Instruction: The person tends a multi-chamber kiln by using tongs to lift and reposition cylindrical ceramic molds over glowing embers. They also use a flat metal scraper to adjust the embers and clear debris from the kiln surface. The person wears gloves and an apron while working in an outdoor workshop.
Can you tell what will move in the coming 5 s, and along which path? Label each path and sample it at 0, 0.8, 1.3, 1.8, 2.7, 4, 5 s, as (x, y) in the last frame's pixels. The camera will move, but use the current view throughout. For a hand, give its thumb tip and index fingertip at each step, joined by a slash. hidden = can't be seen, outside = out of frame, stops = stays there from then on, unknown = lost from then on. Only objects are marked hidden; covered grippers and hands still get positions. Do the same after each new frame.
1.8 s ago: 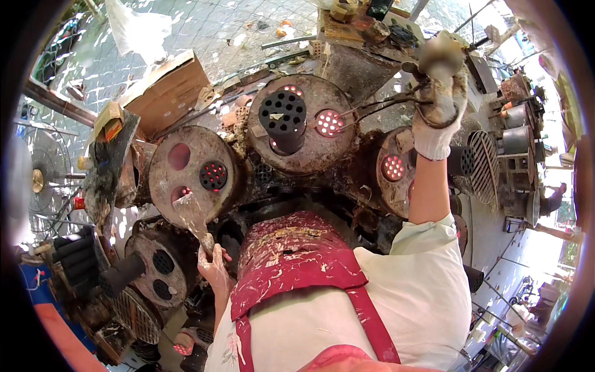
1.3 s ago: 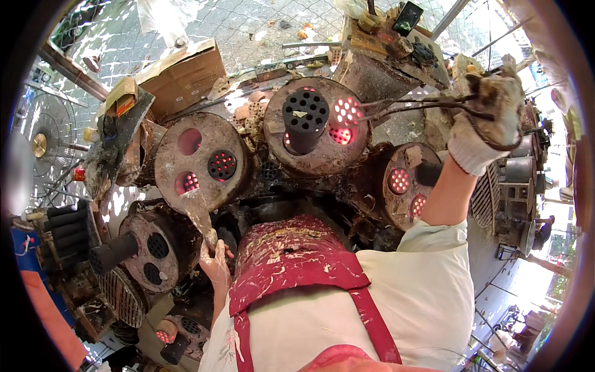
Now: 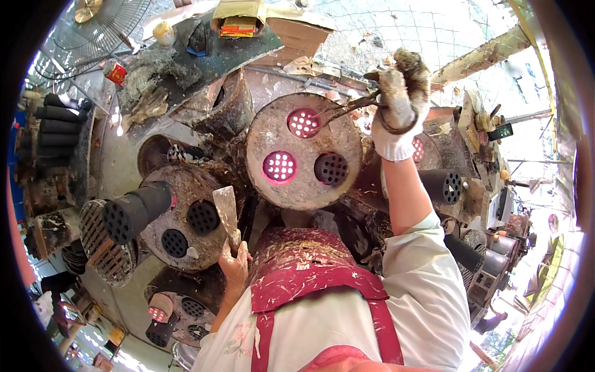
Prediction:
long metal tongs: (353, 105) (495, 194) (530, 231) (521, 212) (326, 220) (510, 212) (382, 125)
flat metal scraper: (228, 215) (305, 198) (307, 223) (264, 217) (215, 227) (314, 222) (223, 214)
black perforated cylinder: (443, 186) (445, 187) (446, 187) (433, 182) (277, 174) (278, 166) (278, 166)
black perforated cylinder: (425, 184) (425, 184) (425, 184) (425, 184) hidden (421, 181) (305, 121)
left hand: (243, 241)/(238, 231) (312, 233)/(308, 222) (320, 254)/(315, 243) (280, 247)/(276, 236) (235, 254)/(230, 244) (327, 250)/(325, 244) (245, 241)/(241, 233)

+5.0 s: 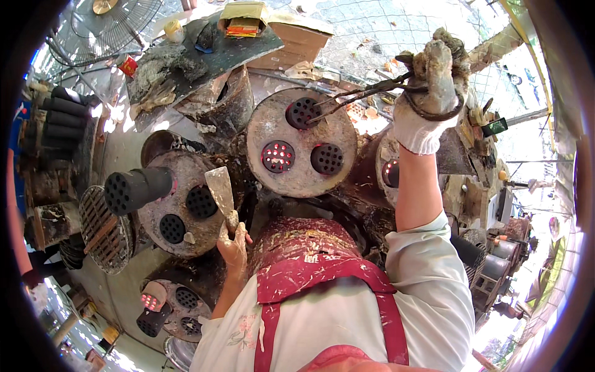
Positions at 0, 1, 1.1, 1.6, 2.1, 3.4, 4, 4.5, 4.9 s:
long metal tongs: (364, 93) (496, 216) (488, 213) (471, 195) (501, 228) (485, 300) (495, 172) (485, 150) (479, 144)
flat metal scraper: (222, 195) (350, 186) (357, 193) (359, 200) (368, 186) (401, 222) (348, 192) (340, 181) (342, 179)
ashen pink perforated cylinder: (417, 182) (417, 182) (417, 182) (419, 182) (452, 195) hidden hidden hidden hidden
left hand: (242, 223)/(238, 215) (354, 219)/(350, 212) (361, 224)/(357, 219) (363, 231)/(359, 227) (364, 216)/(361, 210) (395, 249)/(394, 241) (353, 222)/(350, 220) (348, 211)/(344, 209) (351, 209)/(347, 205)
right hand: (424, 63)/(436, 43) (515, 235)/(521, 216) (505, 223)/(509, 209) (488, 189)/(492, 182) (534, 246)/(531, 239) (506, 336)/(514, 310) (528, 182)/(529, 174) (526, 153)/(524, 140) (512, 139)/(510, 131)

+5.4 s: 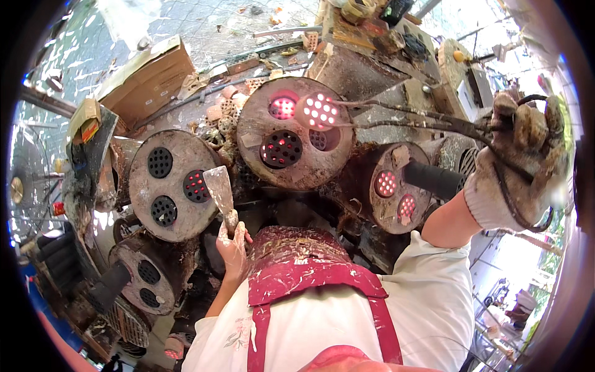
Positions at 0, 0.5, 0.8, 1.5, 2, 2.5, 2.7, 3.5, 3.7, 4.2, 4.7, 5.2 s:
long metal tongs: (418, 118) (405, 133) (375, 128) (333, 79) (314, 71) (326, 59) (372, 66) (505, 267) (501, 261) (490, 274) (492, 259) (396, 200)
flat metal scraper: (221, 194) (228, 196) (222, 204) (215, 194) (212, 194) (214, 193) (218, 186) (322, 197) (337, 211) (337, 220) (244, 222) (214, 204)
glowing perforated cylinder: (318, 112) (328, 135) (323, 136) stops
ashen perforated cylinder with red glow: (283, 108) (283, 108) (283, 108) (283, 108) (280, 105) (279, 99) (285, 94) (468, 242) (474, 246) hidden hidden hidden
left hand: (241, 223)/(240, 216) (248, 225)/(246, 224) (244, 231)/(240, 223) (234, 221)/(229, 213) (230, 220)/(226, 212) (233, 220)/(228, 212) (237, 216)/(233, 208) (325, 232)/(323, 227) (338, 245)/(336, 240) (343, 250)/(338, 243) (272, 249)/(268, 242) (239, 233)/(235, 225)
right hand: (557, 163)/(545, 102) (462, 122)/(470, 102) (401, 115)/(421, 94) (388, 60)/(395, 42) (346, 36)/(353, 23) (374, 15)/(383, 1) (473, 46)/(459, 23) (538, 277)/(541, 270) (526, 259)/(530, 254) (513, 287)/(521, 273) (525, 303)/(545, 241) (535, 272)/(534, 183)

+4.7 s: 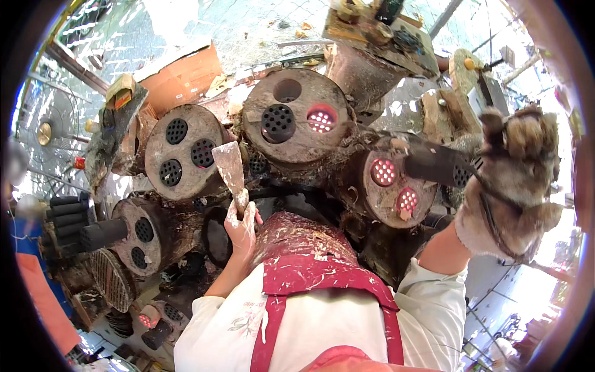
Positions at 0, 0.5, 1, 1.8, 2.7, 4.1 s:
long metal tongs: (474, 172) (320, 87) (294, 79) (352, 64) (320, 70) (284, 30)
flat metal scraper: (232, 172) (212, 160) (208, 155) (222, 149) (229, 163) (214, 156)
black perforated cylinder: (277, 123) (277, 123) (271, 119) (309, 102) (289, 99) (256, 72)
glowing perforated cylinder: hidden (270, 129) (270, 129) (270, 129) (270, 129) (281, 82)
left hand: (253, 203)/(251, 196) (227, 188)/(227, 181) (221, 181)/(222, 177) (236, 177)/(236, 172) (242, 187)/(241, 182) (227, 178)/(227, 173)
right hand: (548, 231)/(542, 136) (468, 50)/(426, 12) outside (441, 7)/outside (394, 31)/outside outside

